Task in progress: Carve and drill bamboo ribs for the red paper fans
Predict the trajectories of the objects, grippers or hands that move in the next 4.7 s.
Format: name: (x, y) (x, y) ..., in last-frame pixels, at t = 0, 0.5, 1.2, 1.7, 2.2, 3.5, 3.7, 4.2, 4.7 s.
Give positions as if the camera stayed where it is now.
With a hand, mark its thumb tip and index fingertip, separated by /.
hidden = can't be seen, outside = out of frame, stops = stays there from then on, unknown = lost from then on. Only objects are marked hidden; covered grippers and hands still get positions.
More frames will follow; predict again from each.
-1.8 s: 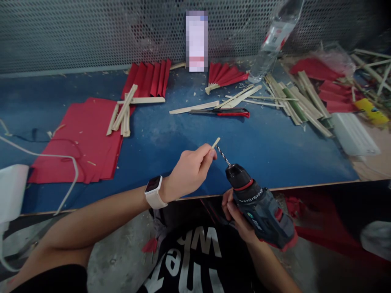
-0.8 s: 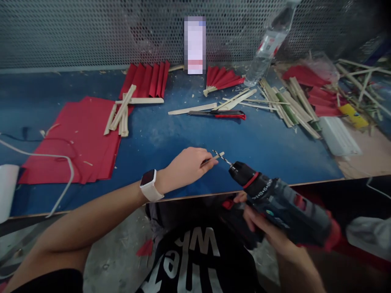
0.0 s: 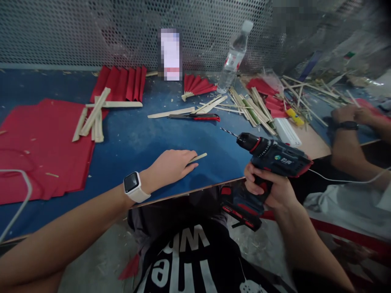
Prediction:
black and red cordless drill: (275, 160) (302, 123) (292, 129) (275, 152) (259, 155) (256, 151) (256, 150) (257, 153) (253, 147)
right hand: (252, 169)/(250, 172) (275, 134)/(261, 128) (261, 145)/(255, 149) (257, 173)/(267, 178) (251, 176)/(255, 174) (248, 172)/(261, 169) (248, 171)/(254, 164) (249, 175)/(261, 170) (245, 170)/(253, 165)

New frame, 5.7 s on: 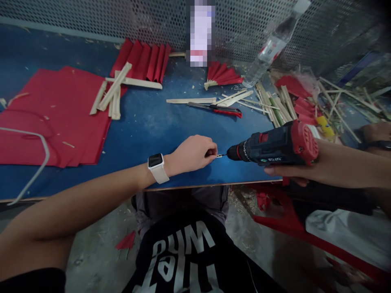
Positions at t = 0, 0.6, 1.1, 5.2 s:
black and red cordless drill: (277, 146) (269, 137) (268, 135) hidden
right hand: (264, 171)/(268, 162) (257, 163)/(277, 160) (262, 161)/(284, 167) unknown

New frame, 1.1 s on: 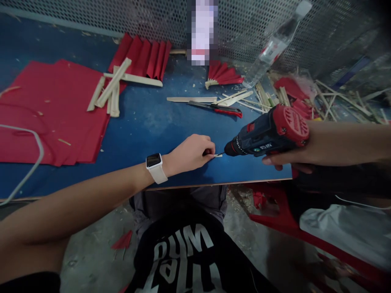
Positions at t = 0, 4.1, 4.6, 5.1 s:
black and red cordless drill: (269, 135) hidden hidden (301, 194)
thin bamboo strip: (216, 155) (216, 155) (213, 158) (221, 134)
left hand: (213, 155)/(211, 158) (211, 155)/(211, 158) (209, 155)/(207, 159) (216, 138)/(216, 142)

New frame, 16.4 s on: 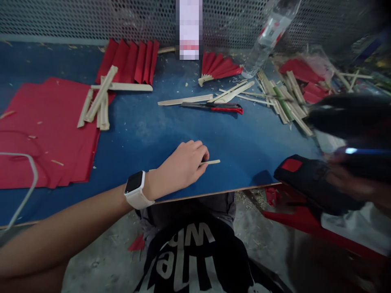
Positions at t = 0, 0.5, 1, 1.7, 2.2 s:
black and red cordless drill: hidden hidden (324, 164) (341, 157) (344, 158)
thin bamboo strip: (209, 163) (213, 166) (220, 160) (224, 192) (223, 164)
left hand: (206, 162)/(204, 164) (210, 163)/(206, 166) (215, 163)/(219, 161) (217, 187)/(215, 191) (217, 164)/(219, 168)

